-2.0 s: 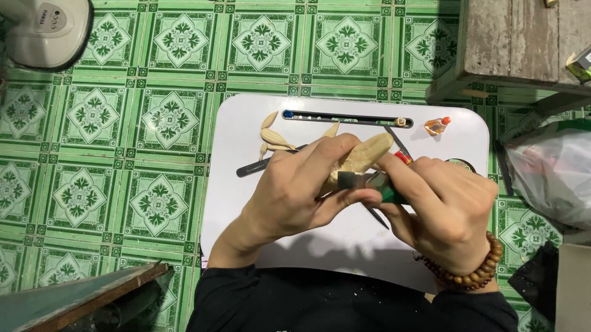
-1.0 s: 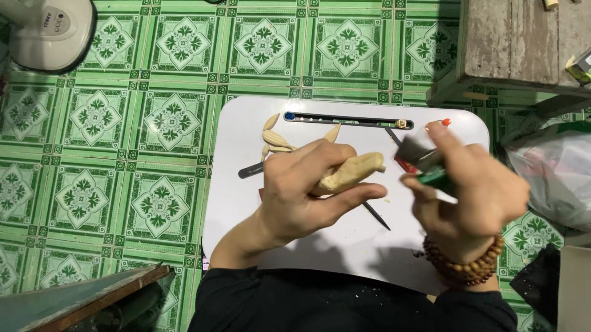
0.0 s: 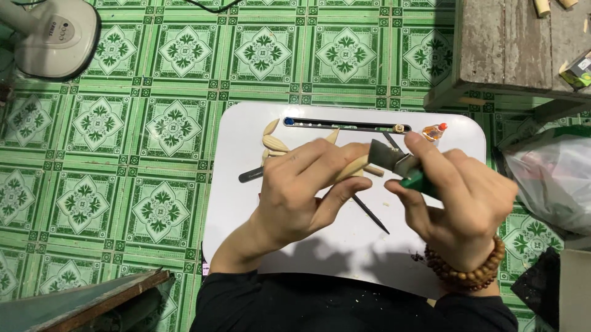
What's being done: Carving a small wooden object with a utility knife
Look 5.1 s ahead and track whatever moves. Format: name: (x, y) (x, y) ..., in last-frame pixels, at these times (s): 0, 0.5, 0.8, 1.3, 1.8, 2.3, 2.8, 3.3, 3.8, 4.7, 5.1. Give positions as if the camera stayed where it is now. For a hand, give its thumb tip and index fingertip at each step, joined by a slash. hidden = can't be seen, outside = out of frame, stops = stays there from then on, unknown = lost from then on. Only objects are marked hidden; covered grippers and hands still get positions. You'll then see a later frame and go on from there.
pale wooden carving: (351, 169) (331, 176) (341, 173) (347, 182) (343, 173) (341, 178) (339, 176) (347, 169) (345, 175) (342, 180) (340, 190)
green utility knife: (417, 177) (417, 183) (398, 191) (390, 198) (401, 187) (391, 192) (393, 186) (383, 189) (386, 195) (385, 198) (392, 194)
left hand: (366, 181)/(366, 148) (363, 197)/(355, 131) (343, 185)/(358, 141) (356, 197)/(366, 158) (368, 193)/(361, 151) (359, 196)/(356, 159) (367, 189)/(345, 167) (366, 193)/(344, 165) (371, 205)/(353, 168) (367, 212)/(352, 168) (371, 203)/(343, 184)
right hand: (393, 188)/(414, 135) (390, 200)/(406, 158) (377, 205)/(390, 160) (378, 215)/(387, 165) (382, 201)/(400, 157) (376, 207)/(390, 158) (378, 200)/(393, 153) (371, 203)/(389, 156) (368, 209)/(382, 160) (373, 213)/(380, 165) (372, 203)/(392, 159)

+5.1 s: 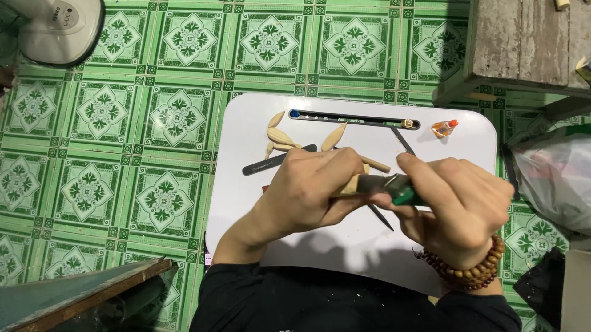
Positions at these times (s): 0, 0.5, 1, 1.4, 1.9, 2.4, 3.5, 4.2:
pale wooden carving: (349, 185) (353, 176) (349, 182) (341, 163) (353, 166) (352, 177) (352, 190) (333, 146)
green utility knife: (403, 191) (397, 196) (402, 188) (435, 167) (418, 178) (402, 189) (408, 195) (434, 160)
left hand: (381, 200)/(352, 179) (378, 213)/(364, 162) (372, 193)/(350, 174) (361, 168)/(357, 150) (356, 174)/(368, 152) (378, 207)/(367, 166) (365, 199)/(368, 179) (328, 143)/(362, 89)
right hand: (382, 199)/(404, 155) (388, 217)/(392, 160) (382, 199)/(401, 151) (409, 182)/(423, 137) (395, 193)/(405, 150) (391, 203)/(396, 157) (403, 207)/(404, 159) (399, 155)/(422, 120)

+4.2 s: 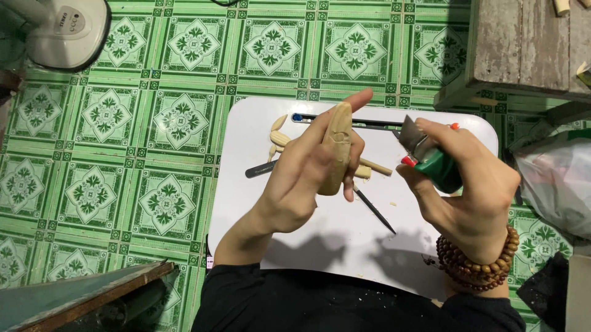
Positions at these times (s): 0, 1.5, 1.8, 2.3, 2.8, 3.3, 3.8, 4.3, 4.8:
pale wooden carving: (336, 149) (370, 158) (365, 160) (371, 161) (373, 152) (370, 144) (373, 145) (363, 166) (361, 150)
green utility knife: (436, 163) (395, 192) (394, 185) (398, 185) (394, 191) (392, 184) (402, 180) (413, 182) (439, 179)
left hand: (332, 146)/(365, 94) (374, 197)/(373, 136) (375, 186)/(372, 136) (376, 189)/(377, 138) (377, 196)/(377, 126) (369, 183)/(369, 119) (369, 174)/(372, 123) (389, 186)/(371, 151) (376, 177)/(362, 135)
right hand: (401, 159)/(424, 125) (387, 204)/(390, 161) (385, 196)/(396, 148) (388, 198)/(399, 151) (387, 206)/(393, 153) (378, 195)/(389, 150) (386, 189)/(399, 145) (403, 193)/(414, 147) (417, 193)/(437, 141)

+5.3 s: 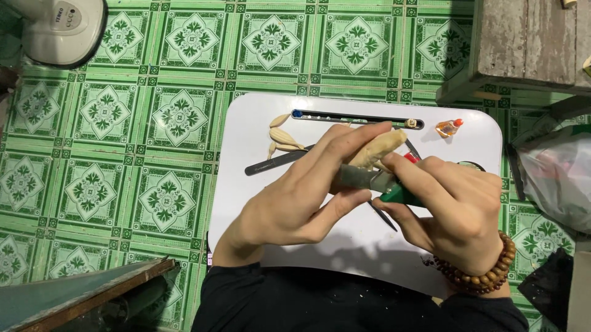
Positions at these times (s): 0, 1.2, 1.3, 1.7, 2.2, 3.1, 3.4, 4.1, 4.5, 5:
pale wooden carving: (371, 153) (359, 165) (359, 166) (366, 164) (368, 167) (359, 166) (367, 163) (369, 161) (374, 157) (364, 148)
green utility knife: (395, 189) (405, 183) (404, 184) (392, 182) (393, 189) (397, 189) (390, 185) (392, 186) (387, 183) (407, 178)
left hand: (368, 193)/(380, 129) (387, 191)/(370, 148) (386, 190)/(372, 146) (378, 186)/(378, 136) (380, 186)/(374, 143) (379, 190)/(373, 144) (374, 183)/(370, 134) (377, 180)/(372, 132) (374, 180)/(377, 125) (371, 184)/(362, 109)
right hand: (379, 198)/(392, 159) (400, 195)/(394, 167) (397, 191)/(393, 169) (390, 194)/(382, 167) (388, 195)/(389, 178) (394, 195)/(390, 170) (385, 191)/(378, 169) (386, 191)/(382, 174) (383, 192)/(381, 177) (412, 193)/(402, 158)

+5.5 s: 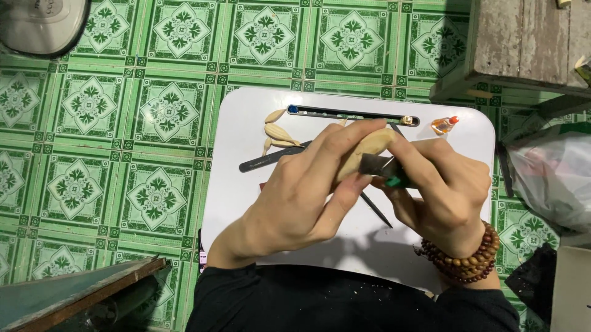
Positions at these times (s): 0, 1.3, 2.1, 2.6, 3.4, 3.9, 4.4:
pale wooden carving: (364, 152) (358, 164) (351, 180) (353, 182) (361, 174) (362, 171) (357, 184)
green utility knife: (395, 175) (426, 177) (409, 188) (413, 187) (406, 193) stops
left hand: (362, 173)/(377, 124) (379, 192)/(378, 132) (390, 209)/(383, 152) (385, 192)/(376, 164) (373, 197)/(371, 164) (386, 210)/(376, 156) (371, 205)/(364, 167)
right hand: (384, 180)/(393, 136) (399, 187)/(414, 142) (397, 205)/(400, 153) (397, 201)/(414, 150) (391, 207)/(406, 154) (394, 212)/(401, 159) (390, 210)/(403, 160)

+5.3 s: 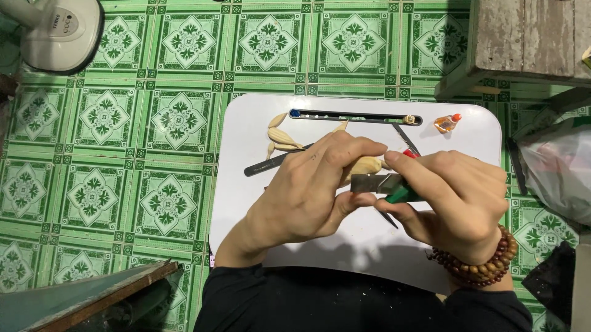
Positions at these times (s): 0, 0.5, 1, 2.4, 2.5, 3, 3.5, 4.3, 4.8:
pale wooden carving: (361, 167) (361, 174) (363, 172) (352, 169) (351, 164) (351, 177) (352, 179) (352, 177) (348, 181)
green utility knife: (400, 190) (401, 196) (400, 193) (430, 180) (421, 185) (399, 191) (396, 194) (388, 195) (395, 192)
left hand: (372, 196)/(376, 148) (371, 201)/(378, 155) (369, 197)/(371, 155) (367, 183)/(365, 152) (361, 176)/(369, 146) (350, 189)/(362, 169) (374, 209)/(359, 168) (361, 196)/(344, 176) (378, 215)/(357, 167)
right hand: (384, 205)/(394, 154) (385, 208)/(396, 158) (384, 209)/(395, 156) (433, 201)/(408, 145) (421, 204)/(396, 151) (388, 208)/(387, 152) (369, 207)/(385, 155) (357, 204)/(380, 160) (386, 208)/(387, 155)

